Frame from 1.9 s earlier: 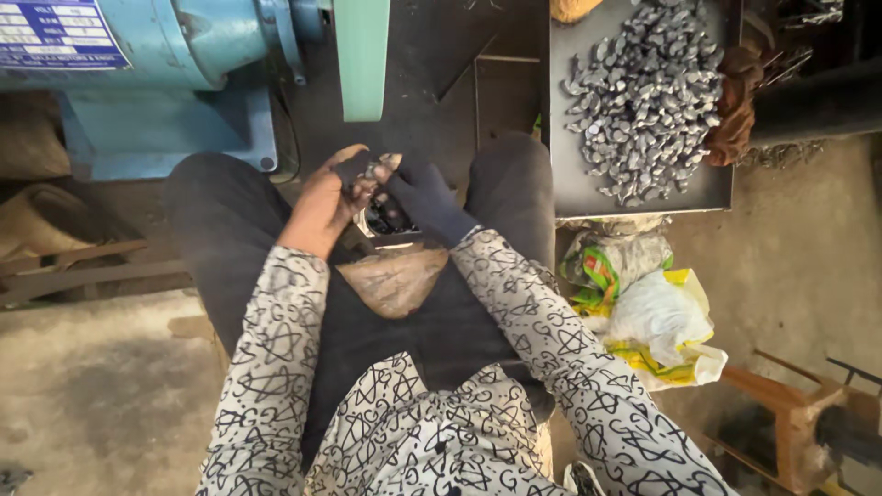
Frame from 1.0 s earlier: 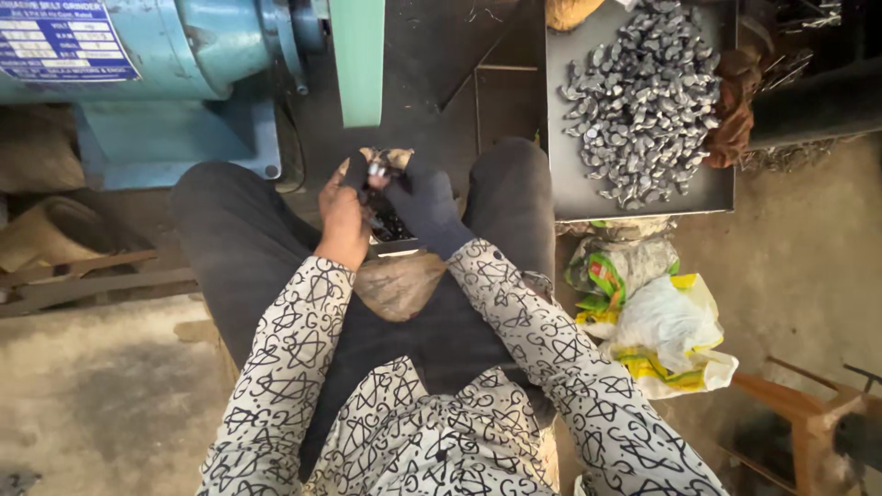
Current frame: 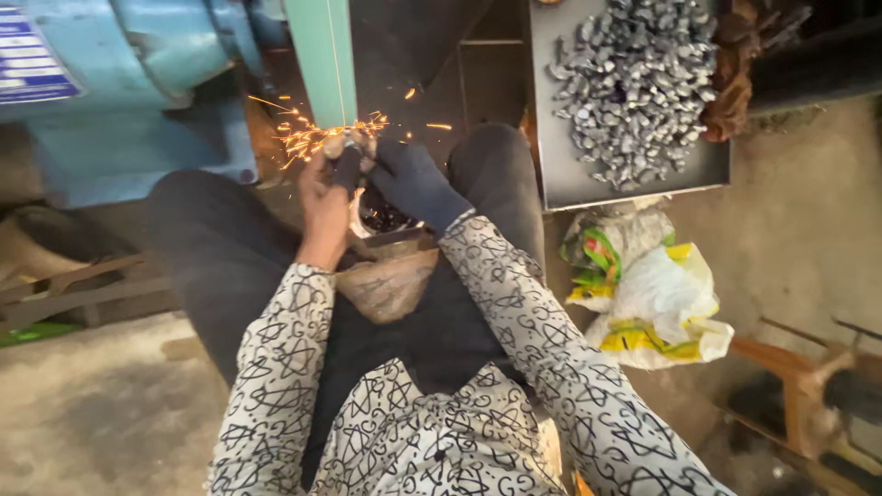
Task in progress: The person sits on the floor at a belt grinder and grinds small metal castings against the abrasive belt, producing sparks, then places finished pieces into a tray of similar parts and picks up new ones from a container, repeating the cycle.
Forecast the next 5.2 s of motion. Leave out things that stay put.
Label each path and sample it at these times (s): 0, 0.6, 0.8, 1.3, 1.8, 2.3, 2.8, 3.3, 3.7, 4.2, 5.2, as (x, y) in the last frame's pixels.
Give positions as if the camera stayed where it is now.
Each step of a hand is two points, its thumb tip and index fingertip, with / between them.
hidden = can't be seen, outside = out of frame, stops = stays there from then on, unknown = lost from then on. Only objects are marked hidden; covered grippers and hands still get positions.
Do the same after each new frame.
small metal casting: hidden hidden hidden (342, 188) (348, 136) (353, 196) (366, 131) (363, 163) (362, 135) (343, 134) hidden
left hand: (355, 154)/(358, 139) (442, 244)/(449, 208) (385, 178)/(395, 159) (330, 167)/(339, 162) (338, 147)/(349, 133) (341, 168)/(351, 156) (356, 157)/(358, 127) (342, 156)/(348, 145) (347, 158)/(354, 131) (347, 145)/(352, 138) (339, 173)/(340, 161)
right hand: (363, 164)/(370, 159) (550, 67)/(545, 57) (454, 104)/(456, 95) (354, 187)/(344, 197) (351, 164)/(340, 160) (364, 181)/(363, 168) (376, 128)/(369, 134) (364, 170)/(366, 153) (374, 132)/(370, 139) (353, 159)/(350, 166) (363, 192)/(368, 182)

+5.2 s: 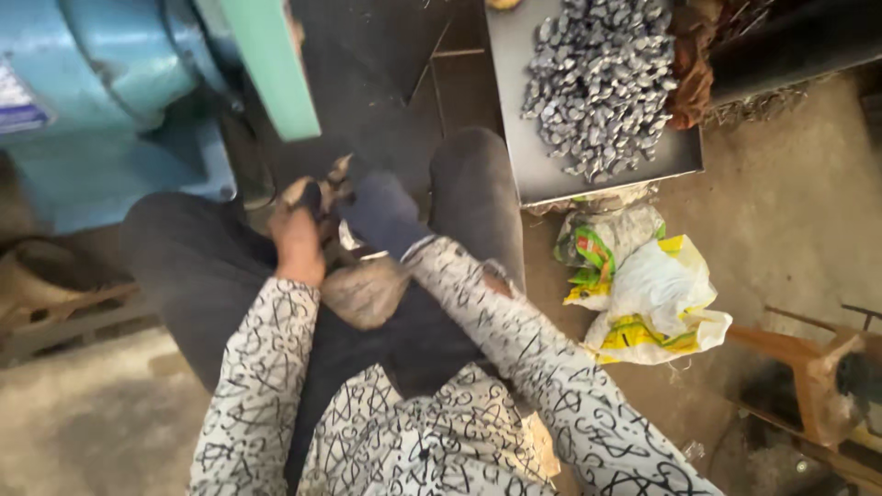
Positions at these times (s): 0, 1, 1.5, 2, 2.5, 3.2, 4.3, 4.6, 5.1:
small metal casting: (332, 189) (324, 160) (335, 140) (338, 179) (336, 145) (324, 147) hidden hidden hidden
left hand: (316, 185)/(318, 173) (319, 172)/(328, 159) (332, 170)/(333, 144) (319, 174)/(326, 163) (322, 165)/(329, 144) (324, 163)/(325, 152) (322, 181)/(327, 173) (311, 179)/(318, 171) (311, 157)/(326, 148)
right hand: (341, 202)/(346, 192) (337, 169)/(345, 166) (345, 140)/(342, 146) (343, 177)/(337, 183) (347, 129)/(339, 137) (336, 174)/(338, 171) (341, 201)/(335, 180) (338, 198)/(326, 207) (329, 170)/(319, 174)

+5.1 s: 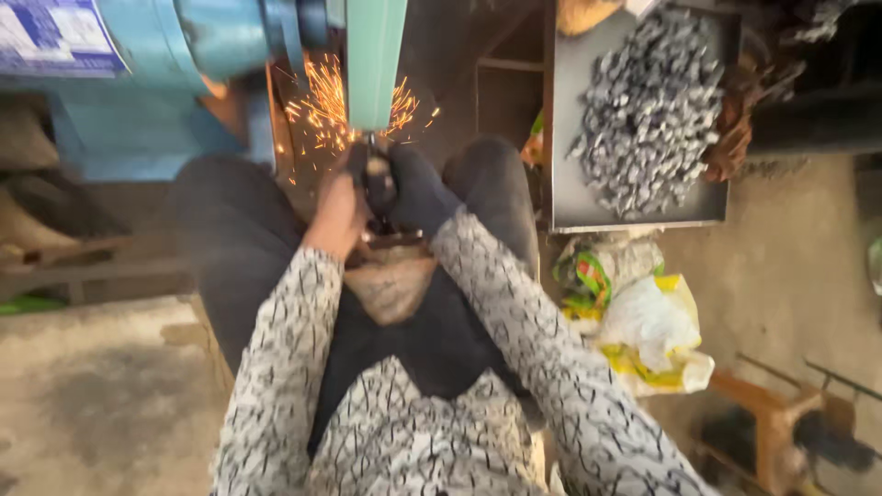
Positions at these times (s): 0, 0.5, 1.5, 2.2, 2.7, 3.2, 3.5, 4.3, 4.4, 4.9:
small metal casting: (369, 141) (366, 201) (383, 145) (370, 138) hidden hidden hidden hidden hidden hidden
small metal casting: hidden hidden hidden hidden hidden hidden (365, 195) (373, 158) (392, 159) (388, 135)
left hand: (358, 147)/(374, 140) (358, 165)/(369, 157) (358, 156)/(371, 143) (369, 146)/(376, 145) (391, 230)/(395, 172) (385, 188)/(387, 150) (358, 171)/(362, 161) (367, 164)/(378, 153) (362, 168)/(373, 156) (384, 163)/(389, 135)
right hand: (375, 164)/(363, 166) (382, 182)/(377, 177) (390, 146)/(386, 142) (379, 164)/(373, 167) (549, 157)/(553, 133) (439, 147)/(441, 132) (372, 186)/(364, 199) (386, 167)/(388, 159) (385, 183)/(388, 158) (405, 130)/(392, 133)

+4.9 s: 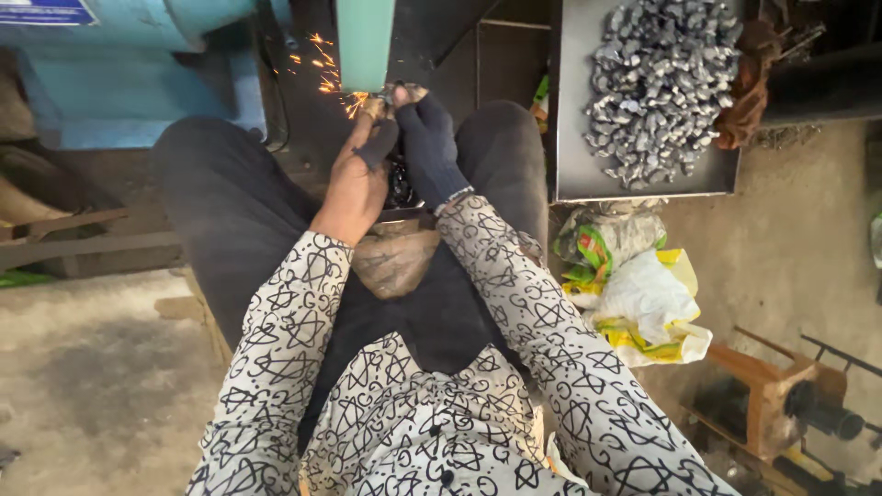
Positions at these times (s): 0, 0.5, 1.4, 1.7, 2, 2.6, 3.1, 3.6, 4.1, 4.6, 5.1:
small metal casting: (384, 99) (375, 142) (370, 109) (365, 110) hidden hidden hidden hidden hidden hidden hidden
small metal casting: hidden hidden hidden hidden hidden hidden (356, 144) (365, 106) (371, 116) (380, 138) (384, 96)
left hand: (380, 129)/(385, 99) (358, 126)/(368, 116) (367, 121)/(373, 106) (368, 130)/(372, 106) (401, 211)/(406, 164) (363, 141)/(369, 127) (346, 127)/(357, 118) (357, 112)/(374, 106) (357, 130)/(358, 107) (370, 130)/(374, 113) (368, 119)/(375, 95)
right hand: (402, 93)/(389, 97) (378, 155)/(386, 128) (379, 128)/(376, 134) (377, 133)/(373, 121) (523, 83)/(544, 51) (378, 162)/(383, 128) (364, 140)/(357, 149) (374, 120)/(369, 118) (385, 121)/(379, 118) (390, 128)/(378, 141) (393, 85)/(385, 85)

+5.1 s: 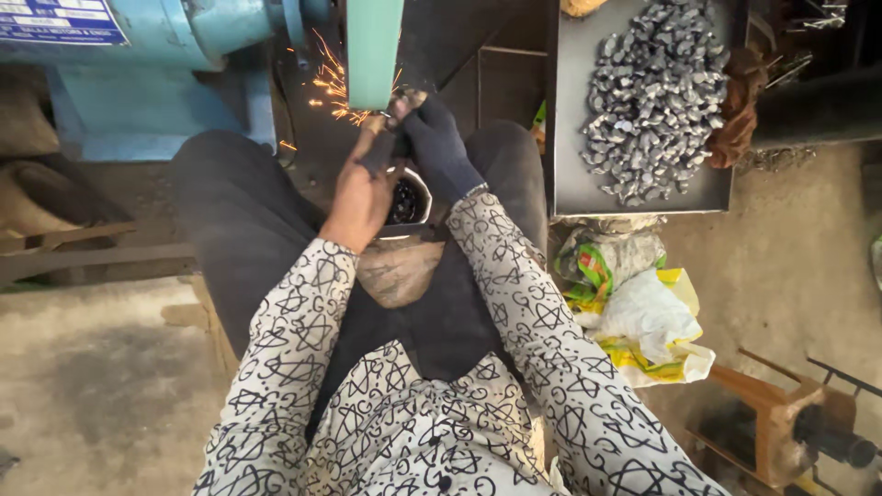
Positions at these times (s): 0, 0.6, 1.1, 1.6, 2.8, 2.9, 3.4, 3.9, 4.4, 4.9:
small metal casting: (389, 114) (368, 121) hidden hidden hidden hidden hidden hidden hidden hidden
small metal casting: hidden hidden hidden hidden (370, 143) (387, 144) (390, 116) (382, 148) (378, 144) (376, 125)
left hand: (373, 135)/(380, 113) (368, 136)/(374, 122) (390, 223)/(403, 181) (374, 177)/(374, 135) (365, 153)/(375, 142) (361, 157)/(371, 144) (382, 143)/(388, 118) (357, 146)/(365, 135) (366, 167)/(370, 129) (375, 146)/(379, 125)
right hand: (398, 104)/(390, 105) (374, 145)/(370, 151) (573, 101)/(590, 82) (423, 132)/(422, 120) (389, 156)/(395, 146) (381, 173)/(385, 157) (400, 116)/(396, 120) (382, 151)/(383, 139) (390, 150)/(390, 148) (387, 144)/(386, 138)

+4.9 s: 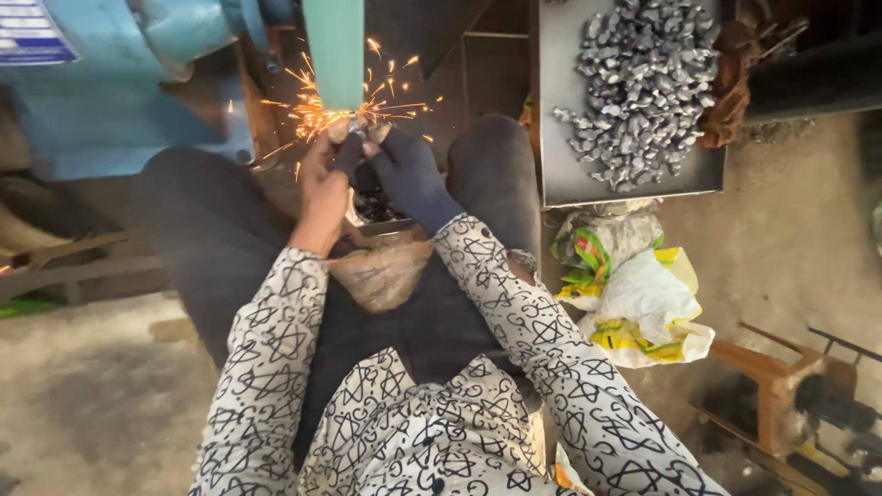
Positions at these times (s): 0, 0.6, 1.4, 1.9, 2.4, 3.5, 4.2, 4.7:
small metal casting: hidden (533, 88) (344, 159) (355, 127) (357, 139) (369, 113) (347, 128) hidden
left hand: (356, 146)/(359, 125) (376, 213)/(395, 176) (333, 151)/(350, 142) (341, 134)/(356, 127) (342, 154)/(340, 126) (346, 142)/(355, 119) (342, 158)/(345, 127) (372, 217)/(378, 165)
right hand: (368, 144)/(366, 138) (521, 100)/(529, 87) (355, 155)/(347, 159) (360, 131)/(350, 149) (368, 137)/(363, 144) (381, 110)/(370, 112) (359, 149)/(362, 149) (543, 133)/(556, 103)

